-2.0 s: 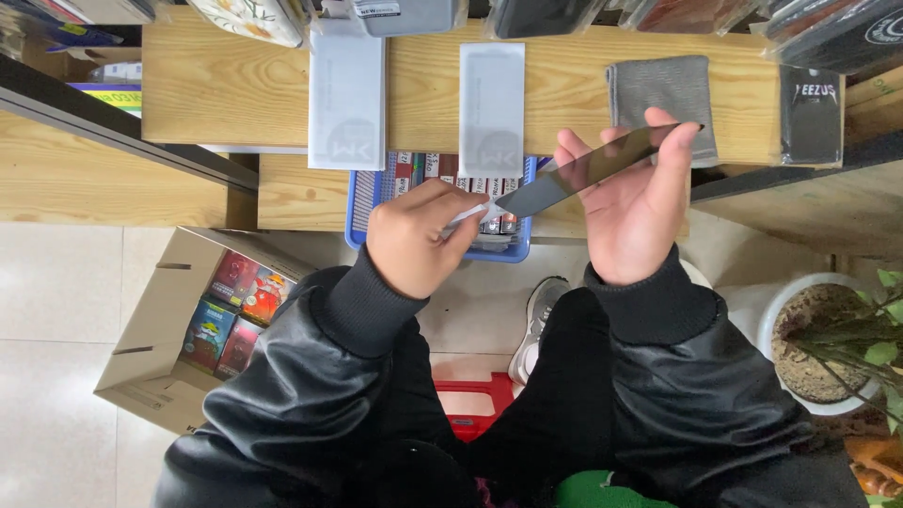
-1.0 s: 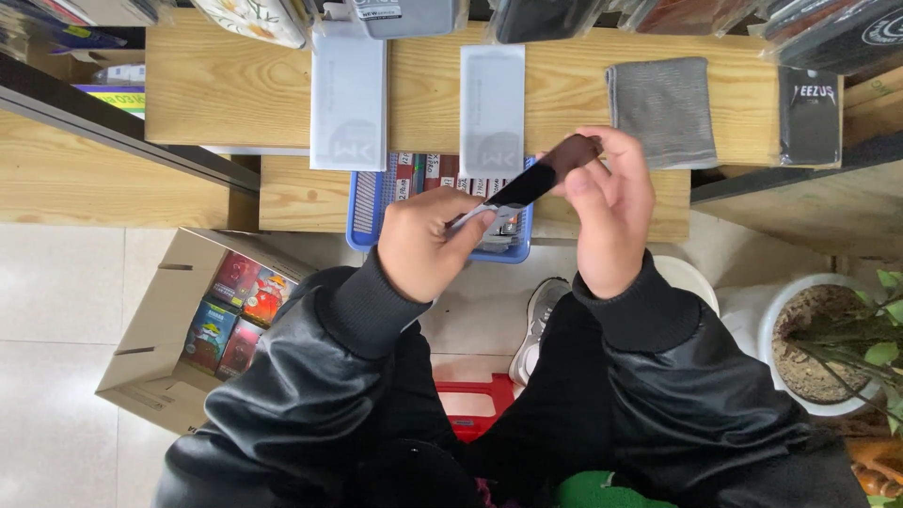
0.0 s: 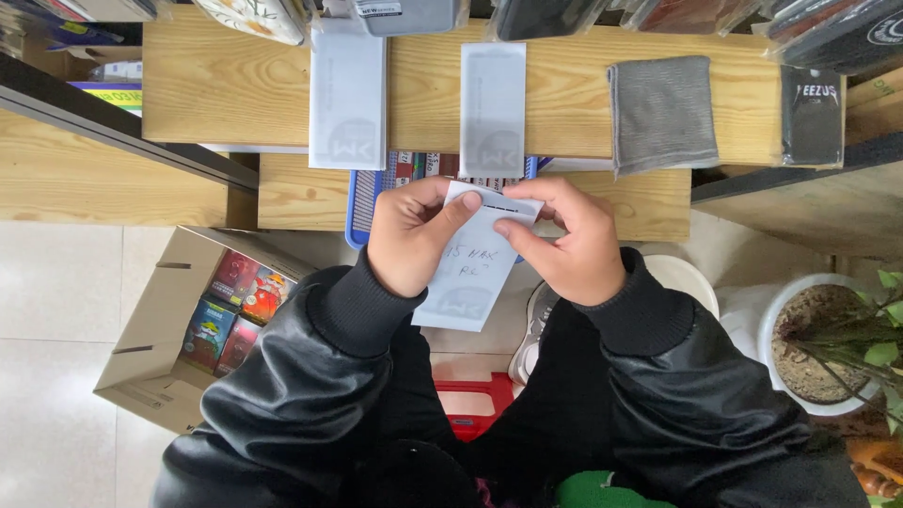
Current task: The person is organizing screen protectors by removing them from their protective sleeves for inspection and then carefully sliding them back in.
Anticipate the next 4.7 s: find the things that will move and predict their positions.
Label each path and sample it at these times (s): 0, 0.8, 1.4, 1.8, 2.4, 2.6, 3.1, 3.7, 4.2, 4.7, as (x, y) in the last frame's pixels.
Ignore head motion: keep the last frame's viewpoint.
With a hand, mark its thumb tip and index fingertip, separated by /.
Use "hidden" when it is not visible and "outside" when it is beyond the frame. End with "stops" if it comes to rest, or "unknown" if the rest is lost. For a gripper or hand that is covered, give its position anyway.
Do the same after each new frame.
white sleeve with handwriting: (476, 257) (491, 255) (482, 260) (467, 242) (484, 243) (488, 261) (487, 268) (459, 214) (459, 210) (467, 189)
left hand: (476, 189)/(484, 201) (512, 226)/(505, 205) (500, 226)/(495, 215) (448, 181)/(454, 190) (484, 201)/(484, 223) (497, 223)/(487, 247) (504, 226)/(493, 250) (438, 164)/(451, 182) (470, 185)/(455, 213) (450, 178)/(442, 159)
right hand: (503, 223)/(507, 190) (510, 213)/(506, 196) (509, 212)/(512, 175) (457, 300)/(442, 283) (478, 262)/(455, 247) (517, 212)/(521, 239) (514, 194)/(517, 228) (454, 261)/(466, 280) (456, 282)/(470, 310) (457, 259)/(464, 292)

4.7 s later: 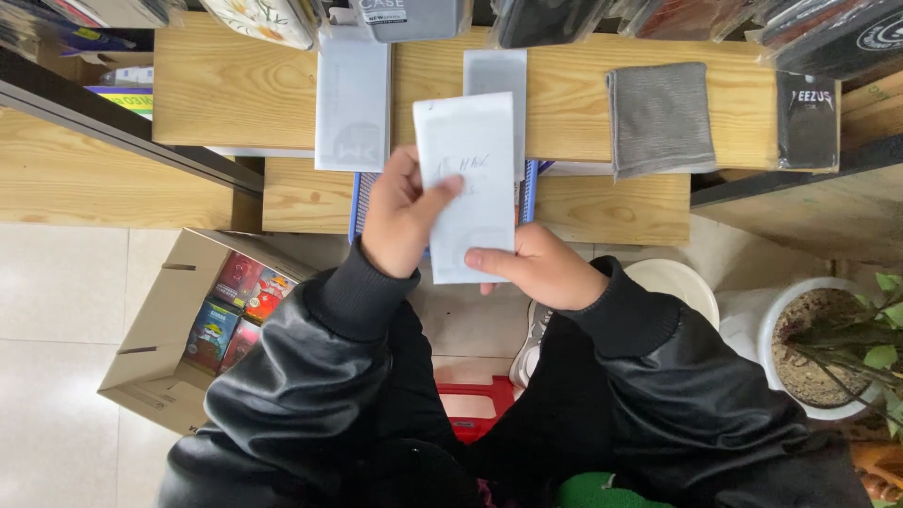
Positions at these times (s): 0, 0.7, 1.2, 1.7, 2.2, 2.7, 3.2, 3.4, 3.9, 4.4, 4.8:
white sleeve with handwriting: (468, 189) (343, 100) (353, 98) stops
white sleeve with logo: (495, 76) (495, 76) (495, 76) (495, 76) (486, 109) (487, 117) (470, 185) (471, 255) hidden hidden hidden
left hand: (452, 178)/(444, 160) (328, 113)/(322, 80) (355, 122)/(338, 91) (490, 151)/(478, 110) (508, 140)/(480, 116) (493, 120)/(477, 114) (456, 102)/(439, 102) (454, 103)/(470, 107) (424, 129)/(546, 158) (449, 164)/(558, 195) (468, 162)/(552, 187)
right hand: (459, 256)/(466, 289) (471, 249)/(473, 261) (471, 253)/(474, 254) (513, 147)/(533, 141) (511, 145)/(524, 126) (506, 134)/(525, 131) (500, 188)/(500, 193) (501, 222)/(500, 222) (490, 246)/(484, 256) (468, 279)/(485, 304) (480, 257)/(486, 253)

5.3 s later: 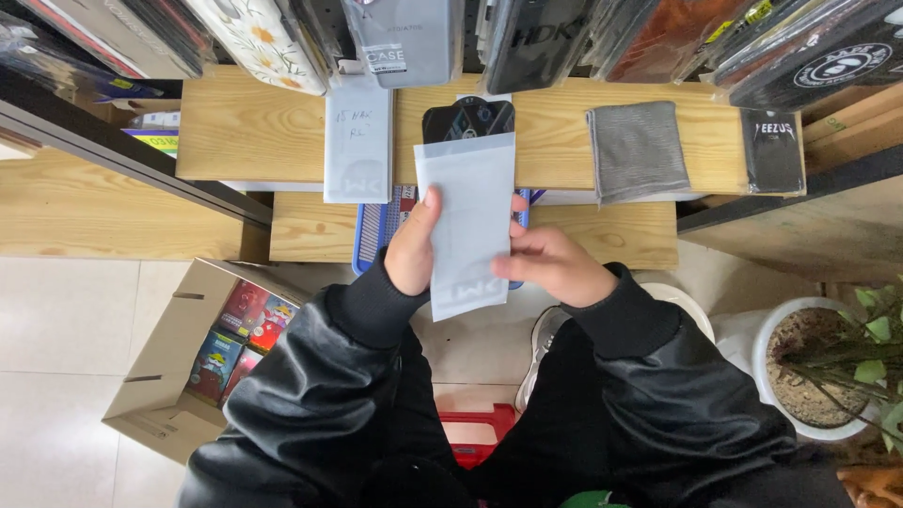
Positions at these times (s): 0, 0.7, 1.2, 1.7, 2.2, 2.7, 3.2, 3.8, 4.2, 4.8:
white sleeve with logo: (468, 226) (528, 325) (531, 339) (512, 339) (472, 373) (446, 310) (435, 321) (420, 322) (405, 320) (429, 347)
black screen protector with wing emblem: (468, 121) (560, 228) (607, 205) (554, 246) (515, 290) (490, 269) (481, 265) (438, 227) (434, 223) (483, 269)
left hand: (436, 183)/(514, 189) (520, 287)/(580, 294) (533, 304)/(589, 318) (501, 242)/(581, 286) (479, 227)/(560, 266) (452, 206)/(531, 225) (442, 206)/(501, 196) (384, 173)/(478, 191) (380, 170)/(476, 191) (450, 215)/(522, 226)
right hand: (490, 262)/(480, 258) (610, 228)/(529, 189) (704, 133)/(626, 118) (631, 154)/(561, 149) (573, 185)/(511, 182) (540, 234)/(514, 167) (519, 255)/(486, 192) (482, 350)/(431, 288) (482, 375)/(425, 321) (527, 257)/(491, 197)

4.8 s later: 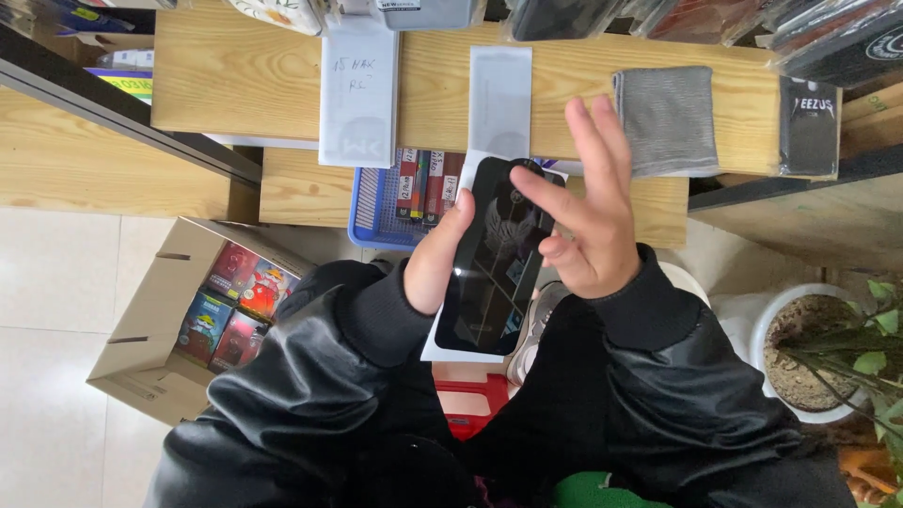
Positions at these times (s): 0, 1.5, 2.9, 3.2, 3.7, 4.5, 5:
white sleeve with logo: (437, 340) (434, 342) (440, 345) (443, 342) (448, 330) (458, 294) (447, 271)
black screen protector with wing emblem: (499, 255) (491, 253) (500, 264) (491, 246) (489, 233) (433, 192) (412, 176)
left hand: (465, 192)/(545, 208) (464, 187)/(538, 207) (490, 205)/(538, 186) (455, 187)/(539, 210) (446, 173)/(510, 171) (369, 137)/(475, 136) (338, 134)/(431, 115)
right hand: (553, 246)/(514, 174) (553, 228)/(533, 142) (541, 248)/(521, 161) (541, 224)/(530, 140) (535, 227)/(543, 133) (528, 289)/(481, 212) (515, 342)/(466, 267)

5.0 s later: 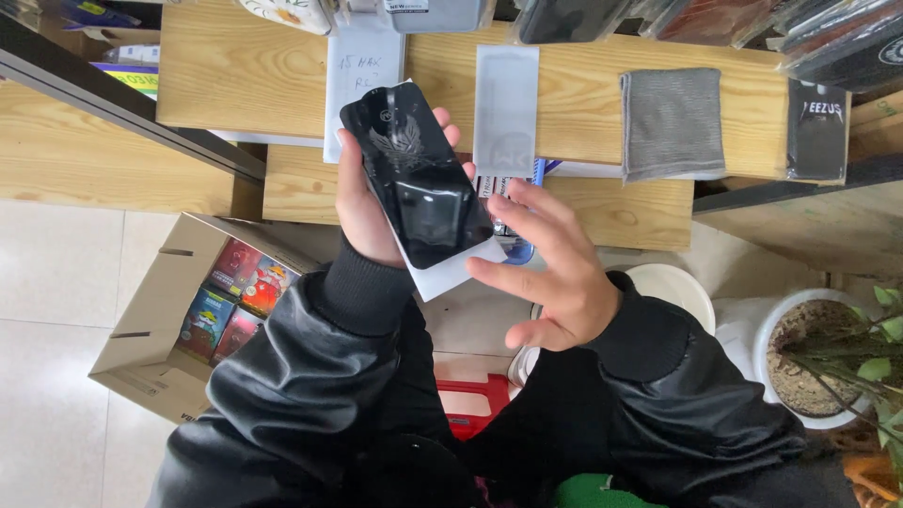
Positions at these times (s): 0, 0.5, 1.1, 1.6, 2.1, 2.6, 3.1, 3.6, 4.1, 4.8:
white sleeve with logo: (451, 271) (443, 284) (441, 277) (435, 276) (437, 237) (474, 248) (489, 234) (483, 218) (487, 213) (475, 211)
black screen protector with wing emblem: (418, 175) (428, 184) (413, 181) (437, 188) (457, 192) (503, 241) (517, 242) (510, 225) (521, 221) (579, 213)
left hand: (343, 132)/(437, 113) (349, 132)/(391, 99) (336, 135)/(389, 98) (373, 133)/(400, 97) (423, 152)/(418, 93) (492, 219)/(511, 141) (545, 271)/(532, 154) (541, 249)/(504, 135) (540, 243)/(509, 134) (493, 179)/(525, 166)
right hand: (519, 343)/(471, 267) (507, 335)/(461, 265) (523, 322)/(489, 241) (508, 349)/(462, 276) (507, 350)/(461, 279) (542, 301)/(495, 227) (568, 251)/(547, 166) (560, 187)/(552, 203) (541, 209)/(536, 139) (664, 163)/(537, 153)

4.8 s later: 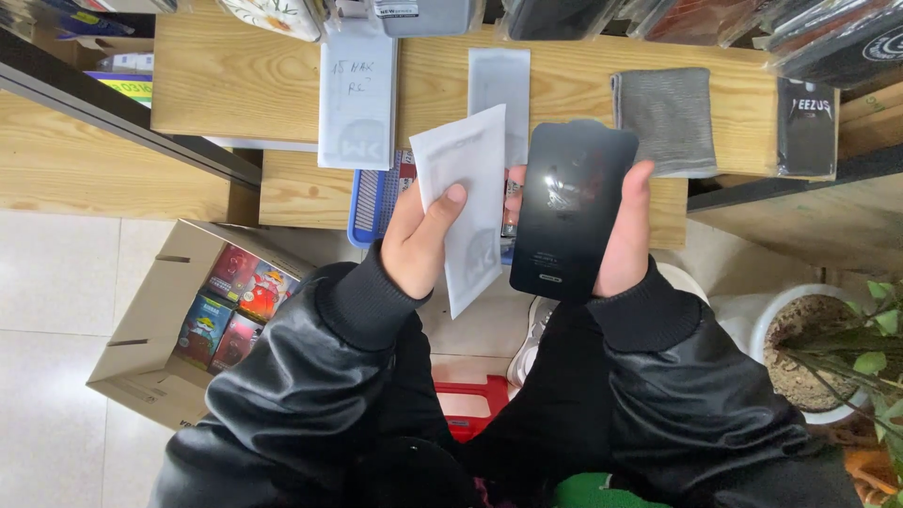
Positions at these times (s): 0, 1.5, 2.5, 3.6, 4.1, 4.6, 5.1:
white sleeve with logo: (468, 210) (478, 214) (472, 216) (479, 230) (476, 232) (482, 211) (487, 237)
black screen protector with wing emblem: (571, 212) (573, 210) (578, 210) (584, 218) (587, 222) (586, 209) (602, 210)
left hand: (485, 179)/(517, 166) (474, 182)/(498, 192) (490, 171)/(507, 176) (499, 186)/(528, 194) (495, 196)/(521, 189) (485, 176)/(491, 206) (500, 240)/(483, 229)
right hand: (654, 160)/(529, 152) (651, 175)/(550, 142) (669, 156)/(526, 157) (673, 168)/(537, 173) (672, 183)/(546, 188) (663, 174)/(553, 164) (674, 202)/(621, 124)

